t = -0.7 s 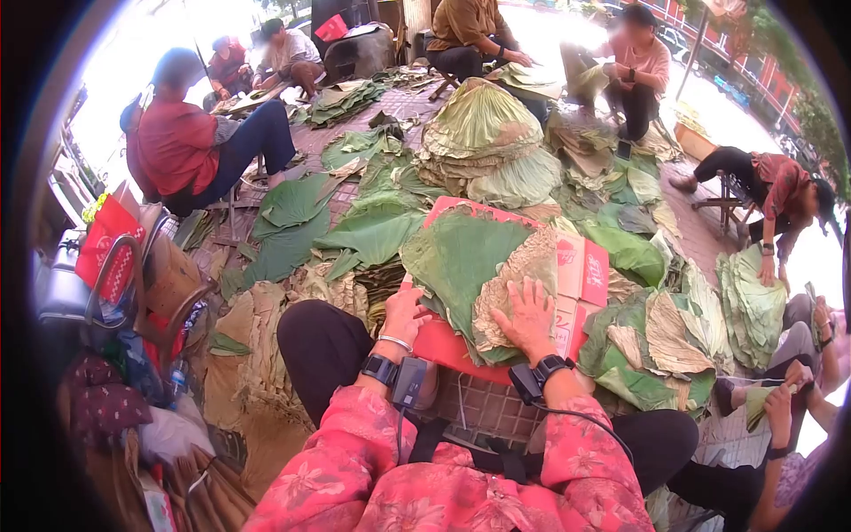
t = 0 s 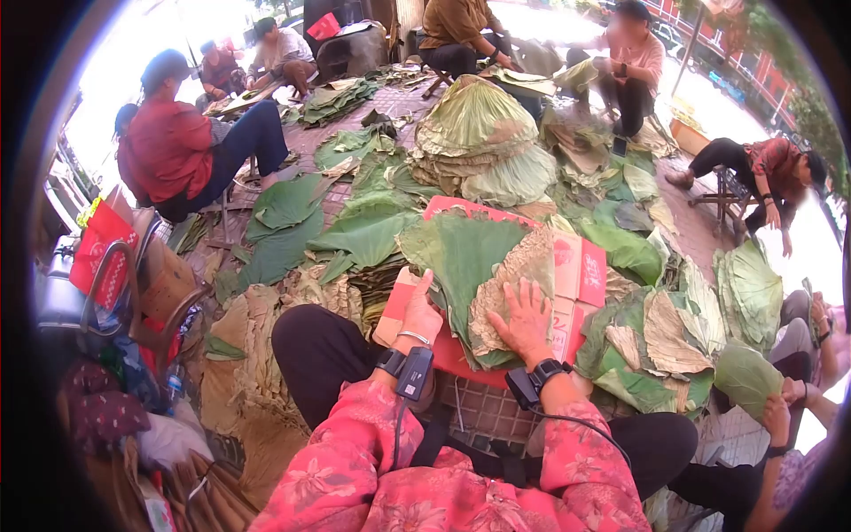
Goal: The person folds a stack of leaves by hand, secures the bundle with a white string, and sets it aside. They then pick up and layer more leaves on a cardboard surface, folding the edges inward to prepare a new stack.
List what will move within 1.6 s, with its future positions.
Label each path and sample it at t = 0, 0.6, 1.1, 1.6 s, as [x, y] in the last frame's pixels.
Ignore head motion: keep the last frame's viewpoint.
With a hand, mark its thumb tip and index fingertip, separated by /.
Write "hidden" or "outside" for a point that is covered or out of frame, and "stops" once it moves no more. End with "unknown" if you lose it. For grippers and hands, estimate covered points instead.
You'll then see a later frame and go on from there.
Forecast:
layered stack of green and brown leaves: [479, 279] [486, 280] [508, 282] [508, 284]
left hand: [433, 271]/[433, 272] [440, 274]/[434, 267] [509, 320]/[493, 292] [515, 318]/[508, 286]

